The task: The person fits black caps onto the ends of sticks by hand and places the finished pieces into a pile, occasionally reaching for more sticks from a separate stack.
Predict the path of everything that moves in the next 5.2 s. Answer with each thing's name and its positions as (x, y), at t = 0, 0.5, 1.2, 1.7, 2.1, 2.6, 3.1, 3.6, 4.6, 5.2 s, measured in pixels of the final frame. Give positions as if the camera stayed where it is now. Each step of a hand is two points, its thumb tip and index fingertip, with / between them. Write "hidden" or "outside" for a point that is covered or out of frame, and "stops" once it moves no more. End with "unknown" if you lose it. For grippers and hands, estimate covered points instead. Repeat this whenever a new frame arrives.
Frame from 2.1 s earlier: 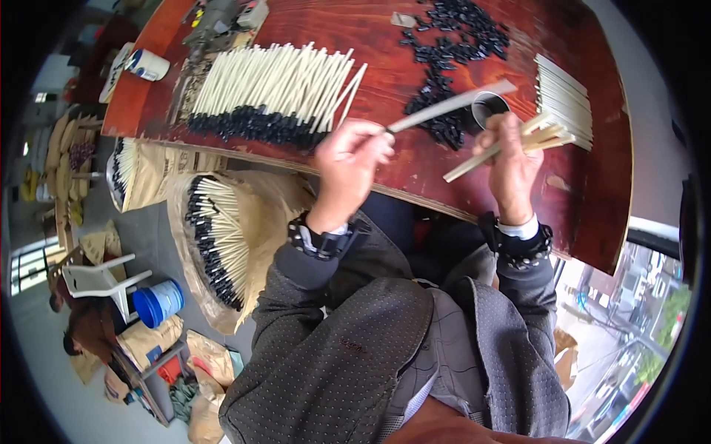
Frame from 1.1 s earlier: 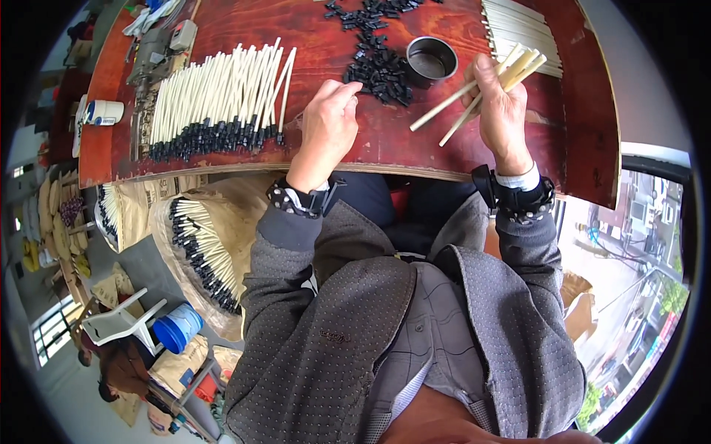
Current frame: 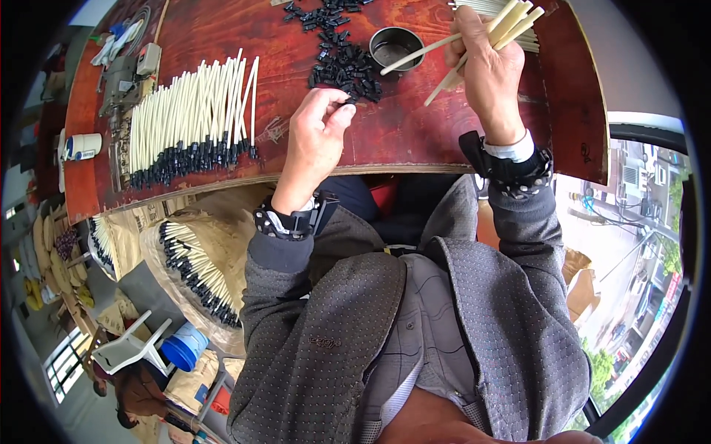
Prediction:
bundle of pale sticks: (489, 42) (487, 64) (438, 71) (476, 62) (503, 64) (431, 31) (478, 54) (436, 60) (471, 75) (502, 68)
pale stick: (447, 41) (437, 77) (136, 143) hidden hidden hidden hidden hidden hidden hidden
black cap: (348, 102) (368, 125) (146, 172) hidden hidden hidden hidden hidden hidden hidden
pale stick: hidden hidden hidden (441, 76) (464, 74) (433, 28) (435, 69) (397, 86) hidden hidden
black cap: hidden hidden hidden hidden hidden hidden (371, 117) (350, 127) hidden hidden
left hand: (351, 109)/(346, 101) (365, 132)/(366, 121) (152, 166)/(147, 163) (321, 117)/(325, 103) (355, 106)/(357, 97) (351, 110)/(353, 102) (369, 125)/(365, 117) (349, 132)/(345, 126) (339, 122)/(340, 107) (364, 117)/(365, 109)
right hand: (453, 8)/(447, 19) (454, 36)/(444, 59) (421, 33)/(413, 66) (454, 34)/(441, 64) (476, 38)/(462, 65) (416, 23)/(424, 18) (452, 27)/(441, 56) (403, 46)/(403, 69) (451, 45)/(445, 71) (475, 42)/(469, 58)

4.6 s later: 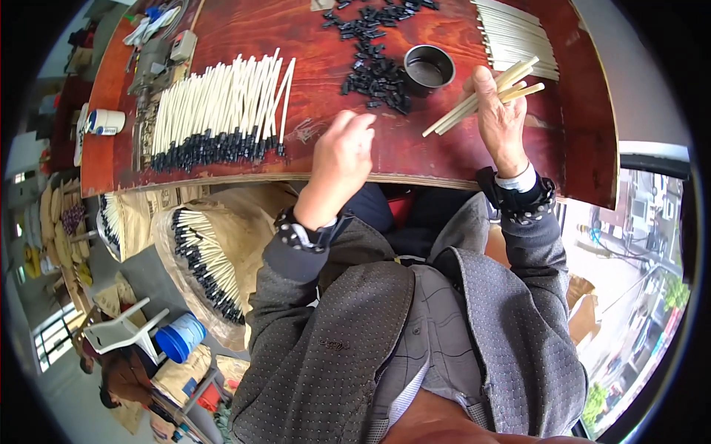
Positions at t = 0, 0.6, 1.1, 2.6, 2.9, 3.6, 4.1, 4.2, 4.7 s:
bundle of pale sticks: (491, 97) (520, 92) (502, 53) (479, 89) (475, 88) (508, 90) (453, 50) (478, 44) (487, 85)
pale stick: hidden (508, 91) (481, 49) (242, 65) (168, 122) hidden hidden hidden hidden
black cap: hidden hidden (385, 130) (227, 127) (167, 153) hidden hidden hidden hidden
pale stick: hidden hidden hidden hidden hidden (484, 87) (459, 46) (473, 45) (451, 90)
black cap: hidden hidden hidden hidden hidden (377, 112) (380, 118) (377, 117) (395, 129)
left hand: (365, 132)/(367, 118) (389, 129)/(390, 122) (382, 136)/(383, 125) (228, 133)/(225, 129) (173, 150)/(165, 147) (371, 117)/(374, 107) (376, 124)/(376, 120) (378, 123)/(376, 117) (396, 136)/(395, 132)
right hand: (475, 68)/(467, 92) (498, 66)/(491, 81) (469, 33)/(476, 40) (457, 52)/(446, 70) (457, 51)/(449, 75) (493, 56)/(482, 80) (436, 43)/(454, 46) (445, 37)/(461, 45) (458, 51)/(452, 80)

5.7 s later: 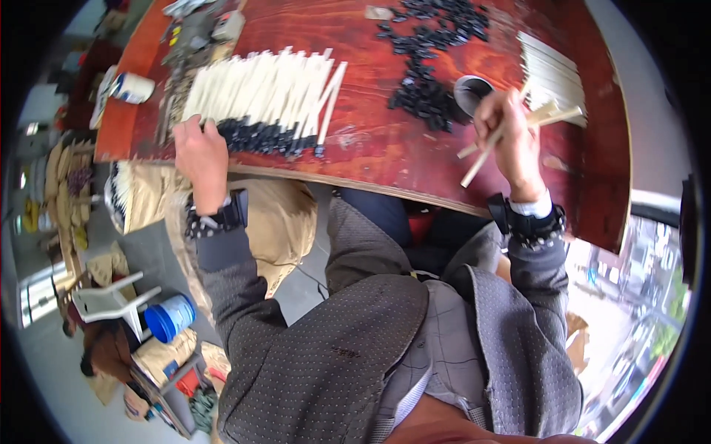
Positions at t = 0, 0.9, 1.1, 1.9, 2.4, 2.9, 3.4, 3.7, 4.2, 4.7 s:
bundle of pale sticks: (520, 125) (552, 108) (502, 89) (535, 131) (523, 119) (525, 127) (539, 136) (540, 132) (531, 130) (533, 131)
pale stick: hidden (529, 101) (507, 89) (497, 135) (409, 77) (227, 83) (272, 75) (272, 75) (322, 43) (328, 40)
black cap: hidden hidden hidden (433, 158) (362, 126) (217, 115) (273, 105) (273, 105) hidden hidden
left hand: (215, 123)/(211, 119) (405, 138)/(415, 130) (407, 136)/(412, 132) (433, 165)/(428, 158) (354, 132)/(350, 126) (222, 123)/(216, 117) (416, 129)/(425, 119) (411, 128)/(412, 121) (334, 73)/(321, 70) (322, 71)/(317, 67)
right hand: (512, 89)/(488, 118) (530, 84)/(522, 93) (496, 78)/(498, 81) (521, 99)/(500, 126) (498, 95)/(487, 107) (537, 92)/(509, 113) (541, 110)/(515, 132) (539, 106)/(516, 126) (536, 100)/(515, 120) (533, 102)/(516, 119)

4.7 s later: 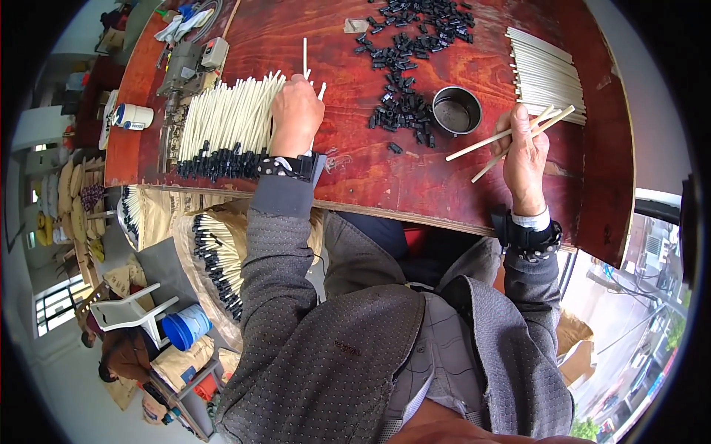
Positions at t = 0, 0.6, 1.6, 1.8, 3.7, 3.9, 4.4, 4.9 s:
bundle of pale sticks: (520, 138) (510, 148) (493, 174) (494, 167) (476, 167) stops
pale stick: (306, 62) (309, 126) (299, 147) (294, 150) (317, 146) stops
left hand: (306, 92)/(301, 88) (320, 167)/(318, 163) (337, 175)/(336, 161) (341, 174)/(339, 159) (333, 167)/(332, 160) stops
right hand: (519, 106)/(502, 126) (512, 115)/(496, 137) (501, 140)/(488, 160) (503, 135)/(489, 154) (478, 139)/(468, 156) (476, 138)/(467, 155) (474, 145)/(464, 162) (475, 145)/(464, 160)

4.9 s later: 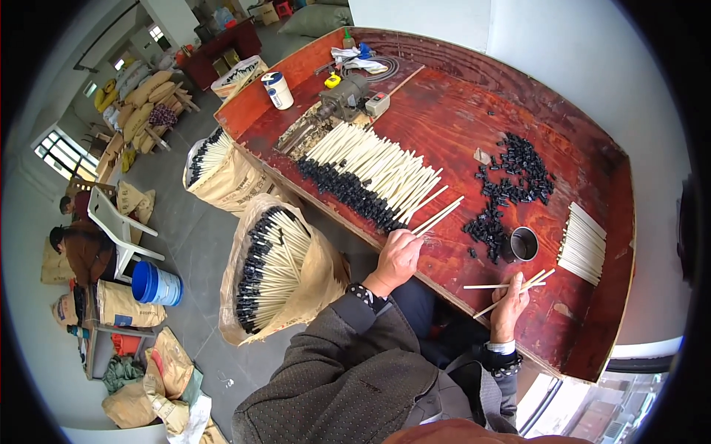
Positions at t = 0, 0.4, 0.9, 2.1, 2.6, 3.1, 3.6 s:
bundle of pale sticks: (513, 292) (513, 291) (517, 297) (559, 289) (553, 229) (547, 268) (530, 264)
pale stick: hidden hidden hidden (545, 280) (542, 240) (532, 263) (516, 260)
black cap: (472, 253) (472, 253) (472, 253) (464, 259) (465, 261) (482, 271) (469, 270)
left hand: (420, 245)/(422, 239) (419, 242)/(422, 236) (428, 245)/(430, 240) (457, 261)/(463, 255) (461, 264)/(465, 256) (476, 276)/(480, 270) (462, 270)/(464, 263)
right hand: (521, 272)/(508, 281) (521, 271)/(507, 281) (521, 277)/(508, 285) (560, 268)/(542, 275) (544, 226)/(544, 241) (550, 243)/(535, 258) (528, 242)/(519, 258)

